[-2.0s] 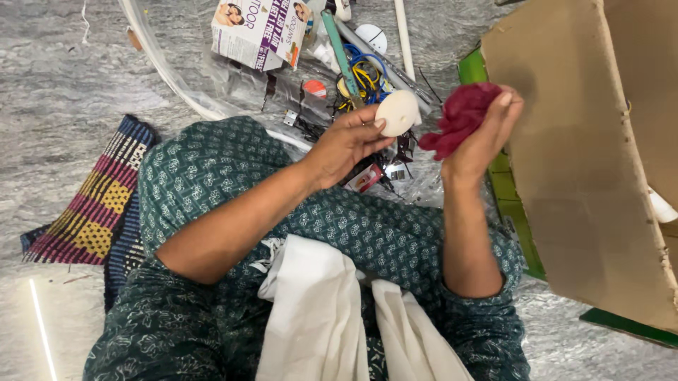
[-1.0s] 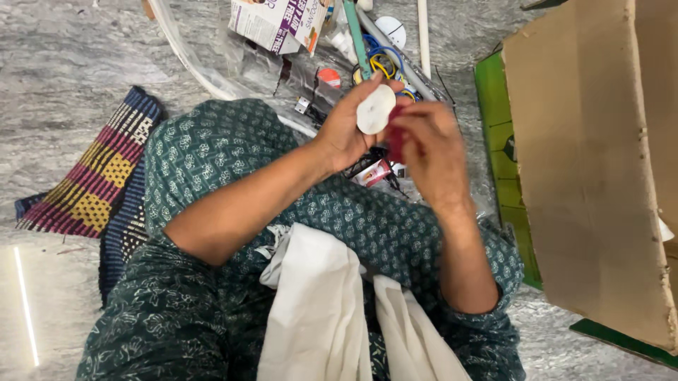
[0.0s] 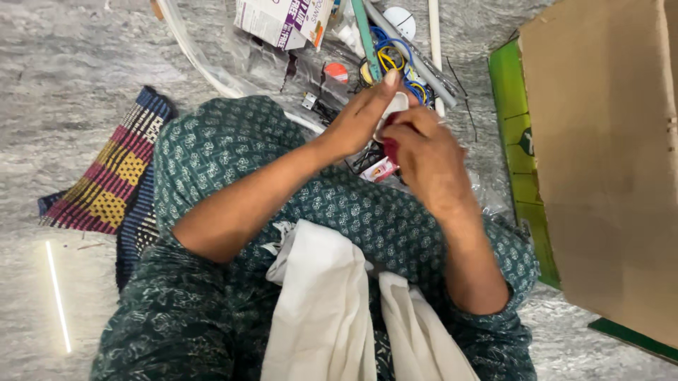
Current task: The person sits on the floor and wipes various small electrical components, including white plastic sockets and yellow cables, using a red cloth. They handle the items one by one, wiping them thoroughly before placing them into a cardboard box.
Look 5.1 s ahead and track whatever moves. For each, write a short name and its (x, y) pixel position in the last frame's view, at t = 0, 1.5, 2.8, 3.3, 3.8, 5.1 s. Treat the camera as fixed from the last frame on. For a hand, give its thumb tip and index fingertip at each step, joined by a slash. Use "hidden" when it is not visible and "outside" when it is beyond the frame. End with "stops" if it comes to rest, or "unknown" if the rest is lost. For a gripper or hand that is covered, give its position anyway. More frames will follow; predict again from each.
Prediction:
red cloth: (392, 142) (383, 162) (412, 150) (416, 107) (436, 132) (622, 146)
round white plastic disc: (393, 112) (399, 107) (369, 107) (397, 104) (411, 110) hidden
left hand: (388, 77)/(412, 107) (388, 97)/(411, 103) (384, 64)/(374, 89) (389, 89)/(401, 98) (397, 94)/(411, 98) (406, 99)/(414, 97)
right hand: (400, 144)/(388, 130) (381, 134)/(377, 124) (440, 125)/(439, 121) (418, 112)/(419, 103) (426, 118)/(436, 106) (643, 137)/(663, 119)

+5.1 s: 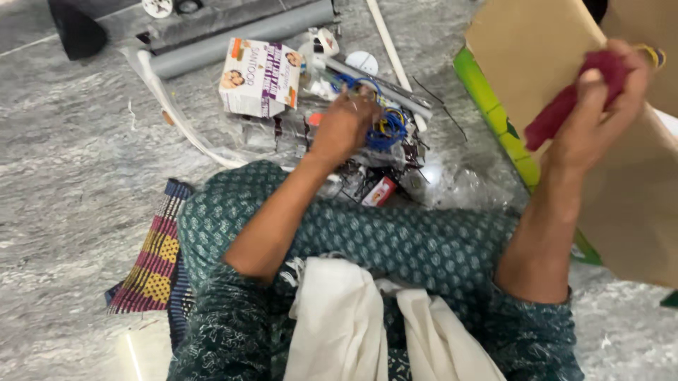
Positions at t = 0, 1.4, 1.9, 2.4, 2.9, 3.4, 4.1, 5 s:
red cloth: (577, 95) (395, 123) (373, 125) (374, 126) (368, 140) (373, 126) (359, 168) (349, 144)
rusty knife with teal handle: (341, 89) hidden (349, 97) (341, 107) (352, 111) hidden hidden (347, 127)
left hand: (370, 116)/(378, 112) (356, 91)/(393, 90) (306, 79)/(350, 73) (246, 61)/(291, 61) (273, 74)/(320, 73) (331, 94)/(379, 97) (289, 64)/(308, 103) (302, 77)/(365, 76)
right hand: (593, 81)/(607, 57) (381, 140)/(371, 117) (377, 132)/(377, 104) (380, 131)/(377, 108) (372, 148)/(363, 127) (369, 141)/(362, 126) (358, 152)/(358, 139) (350, 142)/(344, 128)

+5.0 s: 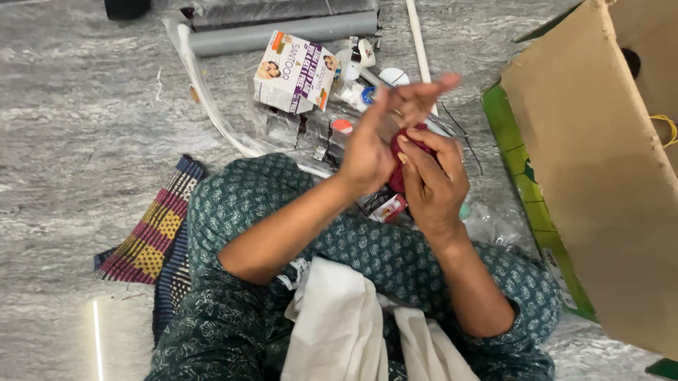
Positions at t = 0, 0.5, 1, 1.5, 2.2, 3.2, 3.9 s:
red cloth: (404, 155) (410, 153) (410, 153) (409, 155) (417, 157) (435, 159) (433, 138)
rusty knife with teal handle: (400, 140) (395, 135) (396, 134) (398, 129) (399, 139) (412, 142) (416, 141)
left hand: (379, 86)/(436, 94) (374, 90)/(445, 95) (379, 87)/(441, 97) (384, 90)/(442, 102) (336, 69)/(394, 73) (414, 129)/(452, 111) (398, 125)/(439, 96)
right hand: (403, 153)/(403, 139) (406, 158)/(405, 148) (409, 164)/(407, 150) (407, 165)/(404, 151) (412, 165)/(409, 151) (437, 158)/(443, 137) (424, 167)/(426, 153)

